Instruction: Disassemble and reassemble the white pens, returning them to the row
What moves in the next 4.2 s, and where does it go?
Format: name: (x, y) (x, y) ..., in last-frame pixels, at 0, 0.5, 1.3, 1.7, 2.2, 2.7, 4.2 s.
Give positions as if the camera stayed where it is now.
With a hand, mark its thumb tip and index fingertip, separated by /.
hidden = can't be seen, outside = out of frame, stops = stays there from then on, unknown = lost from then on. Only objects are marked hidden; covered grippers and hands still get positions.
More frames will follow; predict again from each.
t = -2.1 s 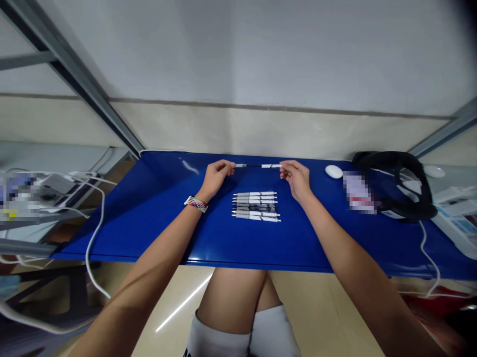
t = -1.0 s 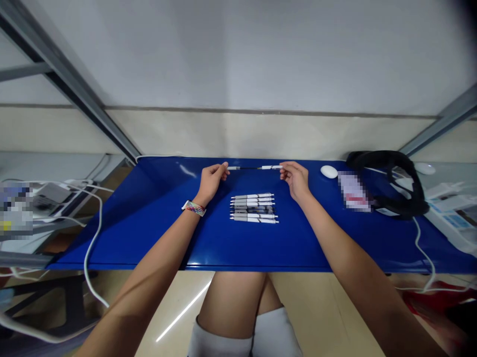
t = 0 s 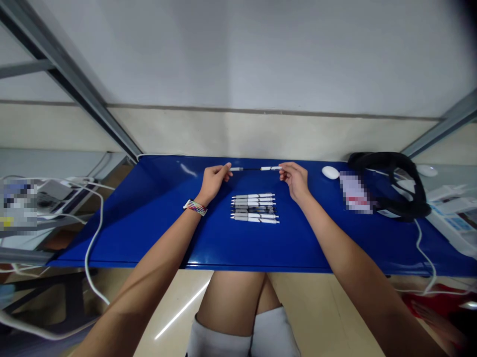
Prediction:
left hand: (231, 163)/(232, 176) (233, 163)/(233, 177) (238, 167)/(237, 181) (238, 167)/(234, 186) (235, 164)/(225, 186) (239, 169)/(238, 172) (240, 171)/(237, 163)
right hand: (282, 167)/(281, 166) (280, 167)/(278, 167) (272, 170)/(271, 169) (269, 171)/(269, 169) stops

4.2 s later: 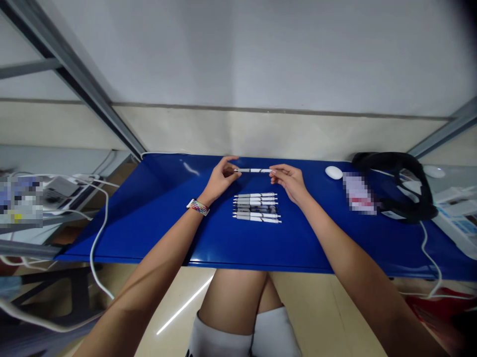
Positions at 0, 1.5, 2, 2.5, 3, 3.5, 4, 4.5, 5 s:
left hand: (242, 170)/(239, 162) (244, 173)/(243, 171) stops
right hand: (270, 172)/(270, 169) (272, 170)/(272, 169) (279, 167)/(269, 165) (280, 166)/(275, 161) stops

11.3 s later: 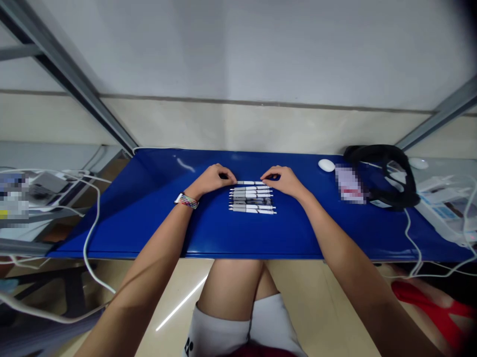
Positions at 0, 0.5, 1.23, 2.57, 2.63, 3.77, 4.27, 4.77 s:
white pen with grey grip: (252, 210) (252, 210) (252, 210) hidden hidden (257, 211) (255, 160) (253, 165)
left hand: (235, 181)/(235, 184) (237, 185)/(237, 187) (236, 186)/(238, 187) (285, 230)/(306, 234) (275, 229)/(291, 229) (242, 216)/(243, 212) (245, 157)/(241, 166) (240, 162)/(237, 171)
right hand: (263, 181)/(261, 181) (264, 182)/(262, 183) (265, 183)/(264, 185) (225, 235)/(214, 225) (225, 245)/(213, 243) (269, 214)/(267, 213) (266, 161)/(267, 158) (269, 166)/(269, 164)

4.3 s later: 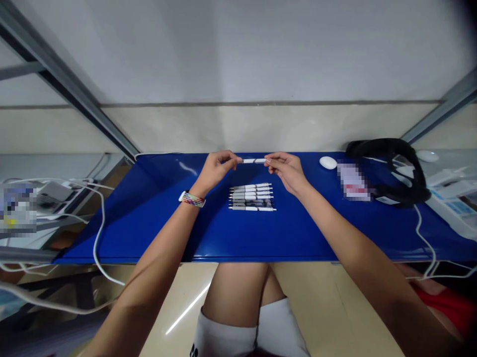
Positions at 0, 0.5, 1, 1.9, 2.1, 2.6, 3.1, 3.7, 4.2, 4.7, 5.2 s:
left hand: (242, 158)/(239, 168) (238, 163)/(236, 173) (242, 169)/(240, 168) (235, 164)/(233, 161) (233, 162)/(232, 160) (231, 162)/(230, 162) (229, 162)/(229, 164) (228, 162)/(229, 164) (228, 163)/(229, 164) (237, 166)/(236, 169) (235, 159)/(230, 177)
right hand: (264, 161)/(266, 158) (268, 166)/(268, 164) (268, 166)/(269, 164) (273, 163)/(273, 160) (275, 161)/(275, 159) (282, 159)/(282, 157) (284, 158)/(284, 156) (285, 158)/(284, 156) (285, 158)/(284, 156) (272, 164)/(272, 161) (269, 166)/(268, 163)

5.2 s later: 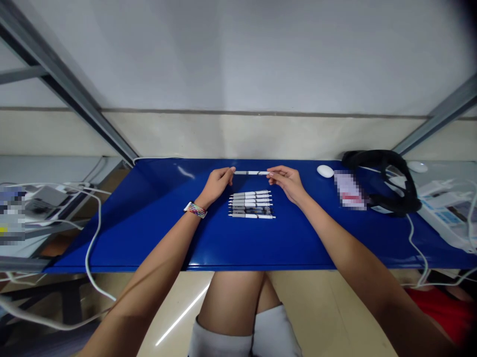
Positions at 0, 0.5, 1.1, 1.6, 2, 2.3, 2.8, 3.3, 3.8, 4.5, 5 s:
left hand: (236, 167)/(231, 184) (243, 176)/(242, 167) (242, 175)/(241, 160) (241, 174)/(242, 166) (242, 177)/(242, 167) (243, 179)/(241, 165) (242, 179)/(241, 176) (243, 177)/(240, 172) (242, 174)/(239, 171) stops
right hand: (269, 175)/(269, 171) (271, 172)/(270, 171) (269, 173)/(268, 172) (270, 173)/(269, 171) (270, 173)/(269, 172) (269, 173)/(268, 172) (270, 173)/(269, 171) (275, 169)/(269, 166) (278, 166)/(270, 165) (276, 163)/(271, 164) (280, 164)/(272, 164)

